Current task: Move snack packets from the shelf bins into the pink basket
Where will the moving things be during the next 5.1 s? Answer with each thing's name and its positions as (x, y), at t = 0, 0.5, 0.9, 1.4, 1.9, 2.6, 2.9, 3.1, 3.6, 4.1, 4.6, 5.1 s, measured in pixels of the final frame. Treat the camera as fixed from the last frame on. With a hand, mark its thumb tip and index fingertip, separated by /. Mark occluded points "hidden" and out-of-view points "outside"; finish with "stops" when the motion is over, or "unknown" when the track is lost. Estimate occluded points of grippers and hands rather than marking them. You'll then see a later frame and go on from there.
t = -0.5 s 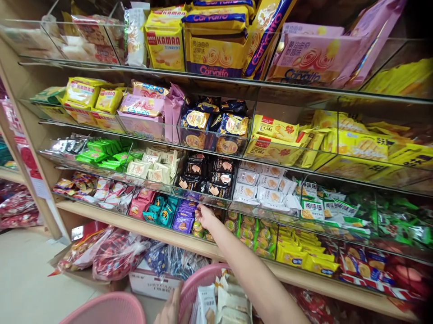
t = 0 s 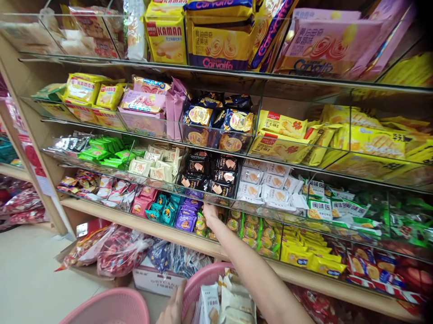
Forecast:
purple snack packet: hidden hidden hidden (204, 206) (210, 251) (207, 301) outside outside outside outside outside outside
left hand: (186, 303)/(187, 281) (185, 304)/(185, 282) (186, 304)/(186, 282) (185, 304)/(185, 282) (190, 299)/(184, 273) (198, 322)/(190, 278) outside/(197, 295) outside/(191, 308) outside outside outside/(191, 317) outside/(191, 318)
right hand: (203, 199)/(201, 203) (200, 198)/(199, 200) (203, 202)/(203, 205) (212, 208)/(216, 212) (223, 258)/(228, 263) (219, 307)/(222, 280) outside/(212, 295) outside outside outside outside/(198, 285) outside/(198, 298)

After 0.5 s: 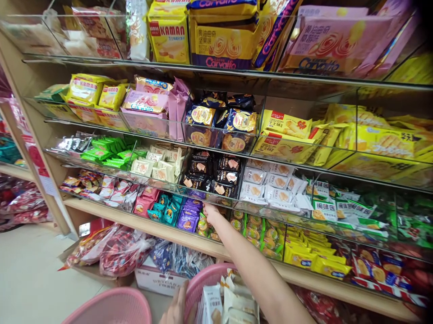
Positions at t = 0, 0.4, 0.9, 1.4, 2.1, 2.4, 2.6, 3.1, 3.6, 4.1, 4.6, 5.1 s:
purple snack packet: hidden hidden (207, 207) (213, 252) (210, 303) outside outside outside outside stops
left hand: (188, 305)/(187, 283) (189, 305)/(188, 283) (188, 305)/(187, 283) (193, 300)/(187, 274) (202, 323)/(193, 279) outside/(200, 296) outside/(194, 309) outside outside outside/(194, 318) outside/(194, 319) outside/(194, 322)
right hand: (202, 198)/(200, 200) (205, 203)/(205, 205) (214, 208)/(219, 212) (226, 259)/(231, 265) (223, 309)/(225, 282) outside/(216, 297) outside outside outside outside/(201, 286) outside/(201, 299) (204, 317)/(201, 275)

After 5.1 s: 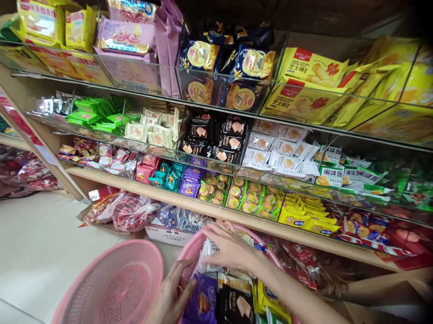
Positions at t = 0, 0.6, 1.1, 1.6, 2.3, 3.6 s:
purple snack packet: (189, 188) (189, 188) (189, 188) (188, 185) (207, 259) (203, 289)
left hand: (195, 279)/(195, 263) (192, 278)/(192, 265) (192, 278)/(193, 265) (192, 278)/(192, 266) (195, 266)/(196, 251) (214, 276)/(204, 258)
right hand: (203, 260)/(201, 231) (188, 189)/(185, 184) (188, 188)/(186, 183) (184, 189)/(184, 185) (213, 249)/(210, 249) (226, 263)/(221, 261)

